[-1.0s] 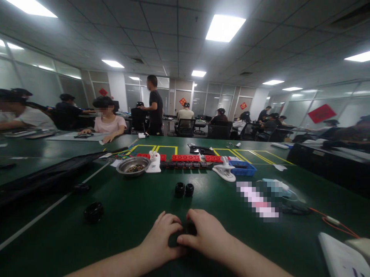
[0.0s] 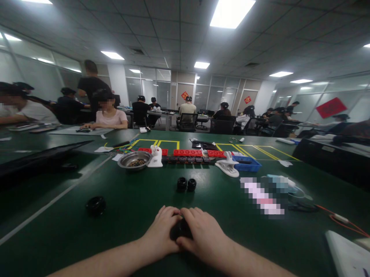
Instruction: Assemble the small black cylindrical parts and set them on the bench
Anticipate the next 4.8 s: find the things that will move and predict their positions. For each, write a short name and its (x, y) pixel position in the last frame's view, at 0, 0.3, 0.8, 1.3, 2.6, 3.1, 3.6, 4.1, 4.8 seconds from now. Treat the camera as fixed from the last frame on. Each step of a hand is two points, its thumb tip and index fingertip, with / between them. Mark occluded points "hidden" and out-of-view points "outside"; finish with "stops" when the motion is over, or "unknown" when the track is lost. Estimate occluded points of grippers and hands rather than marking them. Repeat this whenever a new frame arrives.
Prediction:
right hand: (182, 243)/(179, 217) (180, 245)/(178, 209) (185, 243)/(175, 219) (185, 248)/(172, 225) (179, 243)/(179, 215) outside/(174, 236) (200, 266)/(194, 237) (178, 246)/(178, 217) (178, 236)/(179, 213)

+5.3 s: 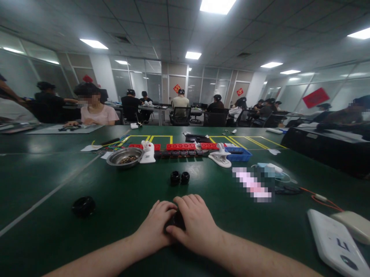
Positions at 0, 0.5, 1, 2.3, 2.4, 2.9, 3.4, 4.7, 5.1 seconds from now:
left hand: (176, 238)/(182, 216) (177, 237)/(182, 216) (176, 243)/(181, 214) (173, 230)/(177, 213) (173, 230)/(177, 214) (175, 230)/(179, 212) (176, 231)/(178, 213) (173, 231)/(177, 214) (172, 231)/(177, 215)
right hand: (170, 229)/(172, 208) (172, 230)/(173, 213) (174, 243)/(166, 215) (178, 228)/(168, 208) (180, 230)/(167, 208) (179, 227)/(168, 207) (178, 228)/(168, 206) (172, 227)/(172, 194) (174, 226)/(173, 195)

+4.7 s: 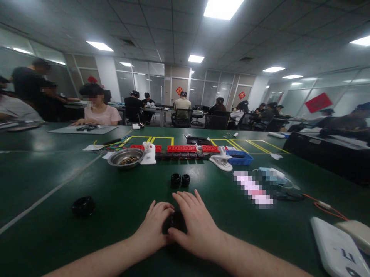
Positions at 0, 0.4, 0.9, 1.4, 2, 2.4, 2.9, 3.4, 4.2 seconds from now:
right hand: (171, 232)/(172, 197) (173, 230)/(173, 198) (173, 237)/(166, 205) (170, 237)/(170, 205) (171, 233)/(172, 205) (175, 232)/(170, 211) (174, 236)/(166, 214) (175, 233)/(168, 213) (168, 232)/(172, 203)

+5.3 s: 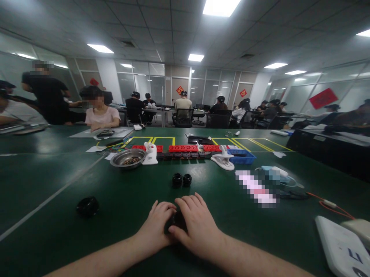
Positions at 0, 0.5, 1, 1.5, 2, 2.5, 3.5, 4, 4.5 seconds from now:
left hand: (176, 236)/(180, 217) (177, 238)/(179, 218) (175, 247)/(183, 215) (179, 245)/(179, 219) (178, 244)/(175, 220) stops
right hand: (171, 229)/(173, 205) (174, 234)/(172, 212) (183, 244)/(166, 220) (173, 241)/(171, 212) (172, 232)/(175, 200) (172, 233)/(173, 204) (174, 228)/(172, 207) (177, 228)/(173, 212) (179, 229)/(172, 201)

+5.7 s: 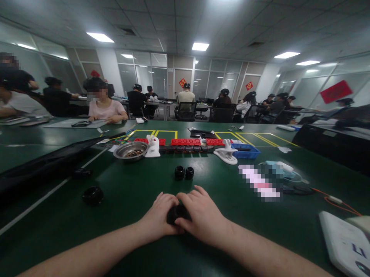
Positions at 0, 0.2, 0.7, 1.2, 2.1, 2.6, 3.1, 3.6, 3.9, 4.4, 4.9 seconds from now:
right hand: (180, 221)/(177, 200) (187, 221)/(174, 194) (184, 222)/(173, 199) (178, 223)/(177, 198) (182, 221)/(177, 192) (181, 221)/(177, 193) (184, 216)/(177, 190) (178, 225)/(176, 191) (185, 226)/(172, 199) (188, 225)/(173, 194) (184, 223)/(173, 196)

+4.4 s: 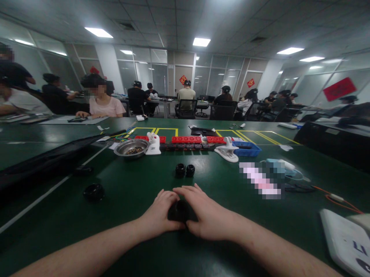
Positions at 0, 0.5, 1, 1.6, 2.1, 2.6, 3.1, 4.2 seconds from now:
right hand: (189, 222)/(174, 191) (185, 220)/(174, 193) (179, 217)/(178, 187) (184, 218)/(174, 194) (187, 222)/(173, 199) (182, 223)/(172, 202) (179, 220)/(176, 196) (183, 218)/(174, 199)

